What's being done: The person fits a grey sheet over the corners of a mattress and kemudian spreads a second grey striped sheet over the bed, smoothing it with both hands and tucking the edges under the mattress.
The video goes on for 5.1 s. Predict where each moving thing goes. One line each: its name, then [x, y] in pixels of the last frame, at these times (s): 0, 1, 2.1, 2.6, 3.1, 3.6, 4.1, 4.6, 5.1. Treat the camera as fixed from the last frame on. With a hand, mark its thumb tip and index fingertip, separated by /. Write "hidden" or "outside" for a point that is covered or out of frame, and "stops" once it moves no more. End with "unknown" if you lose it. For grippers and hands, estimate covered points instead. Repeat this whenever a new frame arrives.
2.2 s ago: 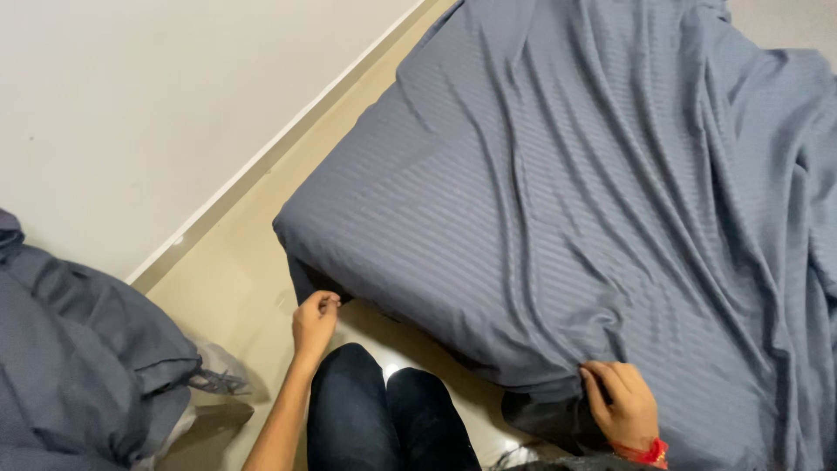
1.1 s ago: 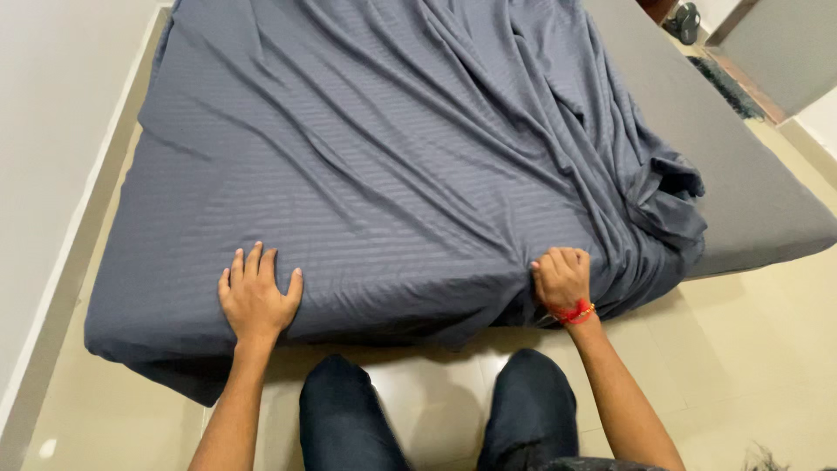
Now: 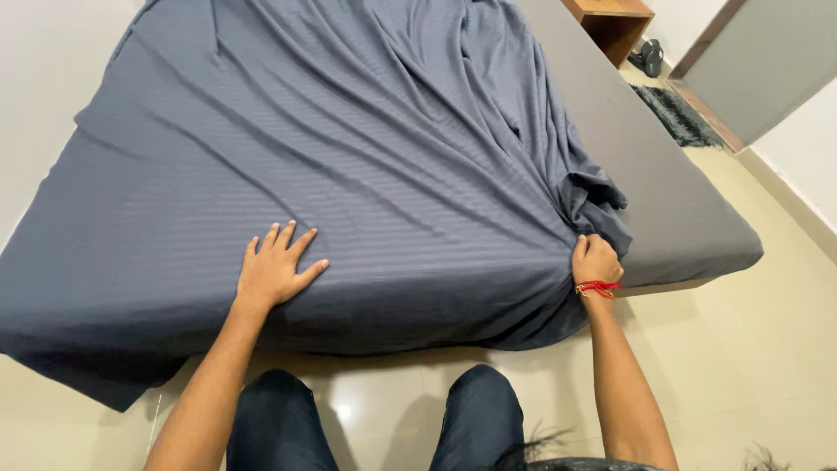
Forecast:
grey striped bed sheet: [327, 164] [352, 140] [424, 169] [413, 174] [402, 171] [368, 176] [358, 176] [363, 179] [380, 163]
left hand: [327, 264]/[312, 227] [365, 253]/[343, 207] [416, 258]/[400, 209] [404, 261]/[398, 219] [406, 262]/[394, 217] [428, 269]/[422, 233] [434, 274]/[425, 236] [425, 254]/[407, 219] [428, 267]/[417, 224]
right hand: [576, 231]/[583, 239] [576, 212]/[618, 203] [714, 305]/[705, 320] [662, 329]/[658, 329] [716, 332]/[742, 344] [552, 229]/[572, 230] [515, 244]/[534, 206] [561, 223]/[587, 203] [622, 285]/[643, 259]

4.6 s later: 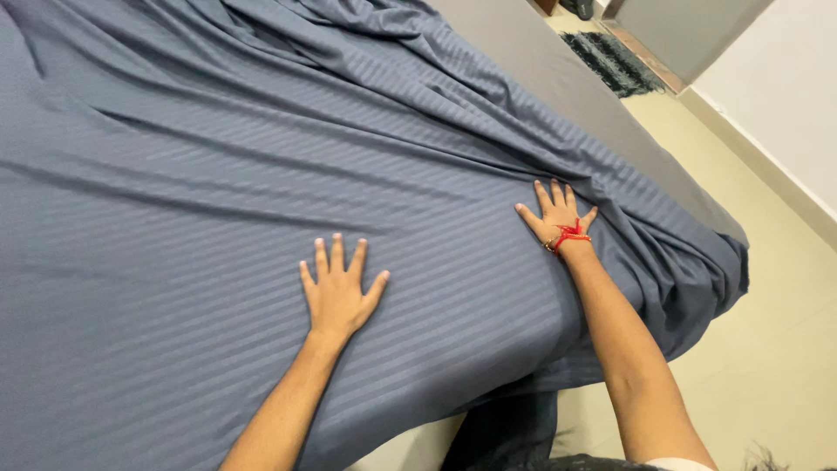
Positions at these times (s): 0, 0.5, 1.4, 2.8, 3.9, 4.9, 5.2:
grey striped bed sheet: [301, 203] [316, 185] [349, 136] [378, 109] [367, 119] [397, 111] [411, 93]
left hand: [386, 276]/[360, 240] [392, 290]/[371, 245] [479, 201]/[469, 162] [473, 188]/[451, 150] [484, 158]/[453, 126] [457, 154]/[438, 123] [433, 140]/[415, 108]
right hand: [517, 209]/[538, 183] [585, 265]/[600, 235] [584, 181]/[595, 161] [625, 153]/[641, 137] [585, 57]/[582, 61] [628, 142]/[635, 151] [668, 162]/[666, 177]

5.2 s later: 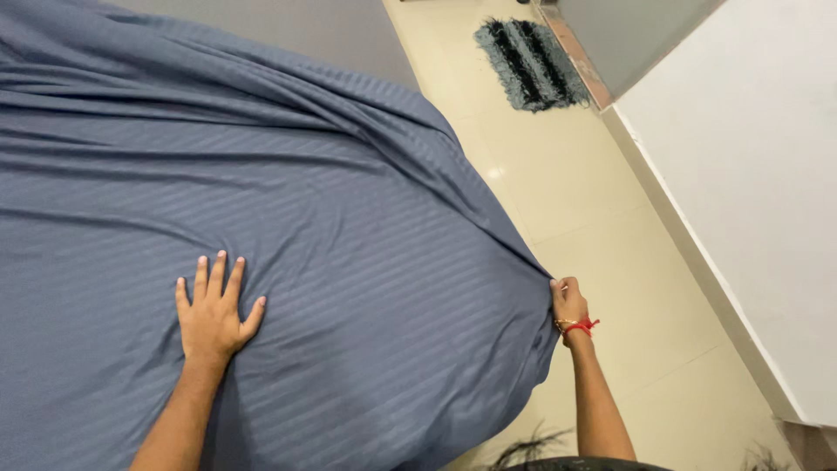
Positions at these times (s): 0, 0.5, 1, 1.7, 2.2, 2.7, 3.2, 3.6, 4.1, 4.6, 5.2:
grey striped bed sheet: [249, 229] [239, 209] [199, 188] [178, 156] [181, 149] [213, 150] [241, 129] [270, 83] [164, 41] [66, 45] [35, 4]
left hand: [263, 298]/[242, 259] [267, 218]/[250, 197] [319, 347]/[308, 283] [317, 318]/[296, 268] [294, 273]/[289, 249] [308, 285]/[295, 225] [300, 289]/[278, 227] [317, 238]/[299, 174] [221, 229]/[198, 204] outside outside
right hand: [554, 279]/[556, 288] [579, 300]/[574, 316] [475, 305]/[494, 244] [439, 259]/[449, 206] [456, 228]/[458, 220] [467, 191]/[482, 165] [567, 162]/[566, 172] [617, 158]/[621, 164] [277, 184]/[275, 134] [291, 175]/[260, 111] [101, 304]/outside

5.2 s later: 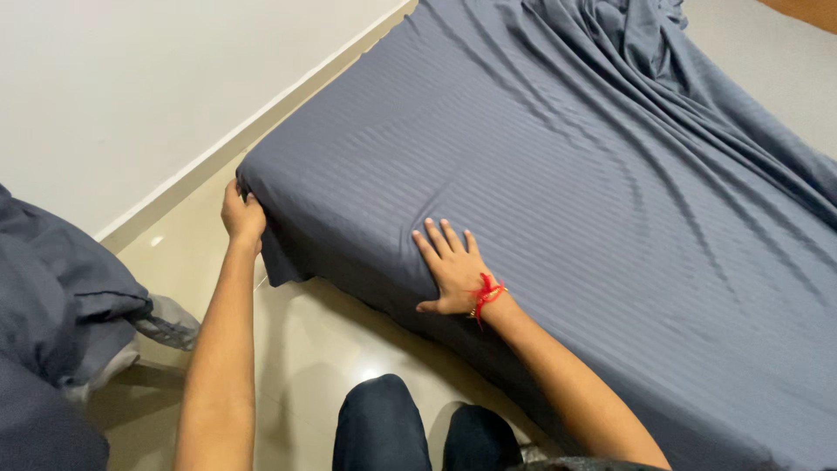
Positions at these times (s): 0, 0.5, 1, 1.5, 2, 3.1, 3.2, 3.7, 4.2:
grey striped bed sheet: [588, 183] [564, 179] [551, 184] [528, 177] [530, 199] [550, 231] [556, 233] [576, 262] [596, 273]
left hand: [250, 194]/[238, 181] [232, 162]/[230, 160] [245, 141]/[236, 137] [325, 159]/[318, 129] [331, 174]/[325, 143] [351, 174]/[345, 139] [355, 170]/[350, 135] [496, 298]/[502, 261] [524, 328]/[537, 301]
right hand: [420, 310]/[417, 231] [372, 296]/[366, 216] [320, 252]/[308, 182] [306, 234]/[310, 187] [313, 213]/[335, 178] [496, 323]/[529, 302] [495, 326]/[532, 306] [495, 327]/[542, 314] [546, 362]/[587, 367]

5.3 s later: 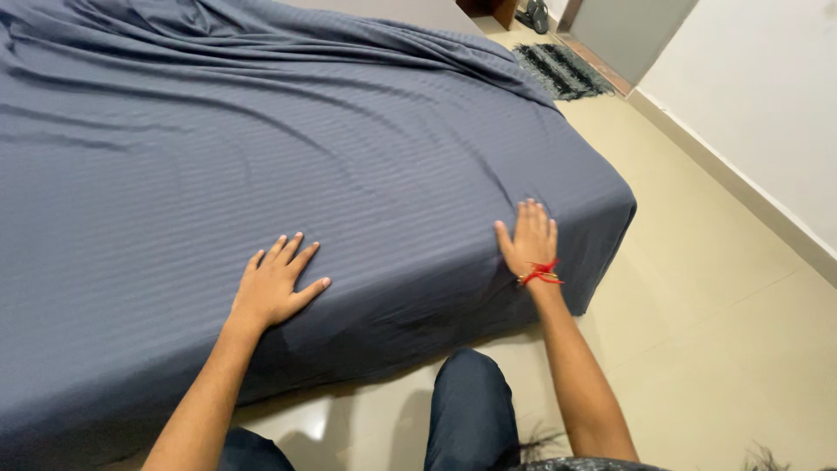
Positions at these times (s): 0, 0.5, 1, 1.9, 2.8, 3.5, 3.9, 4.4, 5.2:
grey striped bed sheet: [275, 177] [301, 174] [284, 174] [233, 204] [185, 213] [176, 199] [181, 217] [202, 182] [134, 206]
left hand: [325, 284]/[313, 243] [310, 287]/[299, 245] [294, 296]/[284, 253] [285, 291]/[277, 256] [163, 354]/[132, 307] [183, 378]/[138, 339] [184, 398]/[139, 350] [202, 414]/[146, 370] outside
right hand: [497, 224]/[522, 202] [582, 224]/[578, 233] [498, 213]/[500, 192] [538, 214]/[563, 195] [354, 326]/[356, 280] [359, 323]/[354, 294] [241, 358]/[237, 298] [234, 347]/[193, 287] [268, 335]/[226, 285]

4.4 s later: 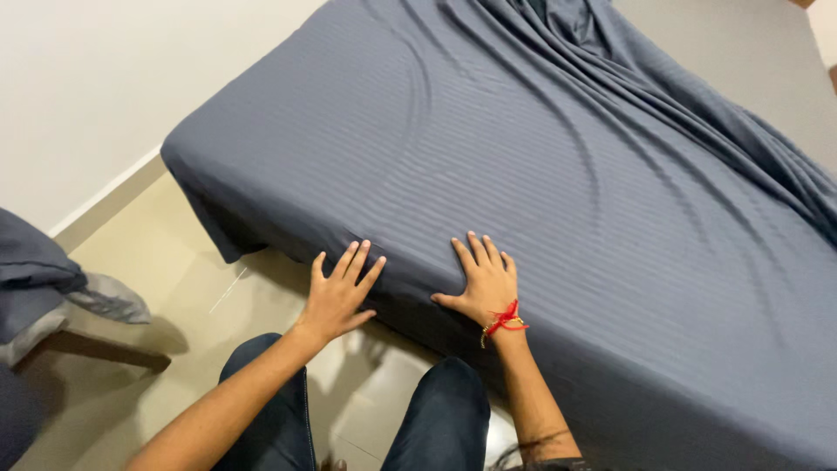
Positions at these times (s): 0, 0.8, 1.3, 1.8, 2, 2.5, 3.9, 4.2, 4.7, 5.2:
grey striped bed sheet: [536, 183] [486, 160] [478, 198] [496, 201] [497, 195] [527, 179] [537, 186] [518, 177] [543, 193] [552, 199]
left hand: [373, 313]/[383, 256] [259, 203]/[226, 174] [217, 243]/[196, 239] [204, 245]/[224, 242] [227, 229]/[254, 233] [285, 262]/[276, 248] [287, 223]/[296, 213] [295, 222]/[302, 207] [325, 224]/[321, 204] [307, 243]/[301, 236]
right hand: [434, 298]/[454, 237] [462, 315]/[472, 257] [453, 342]/[487, 293] [381, 328]/[417, 319] [329, 310]/[348, 317] [320, 266]/[303, 251] [350, 260]/[345, 259] [326, 267]/[331, 258] [330, 267]/[348, 258] [323, 248]/[337, 229]

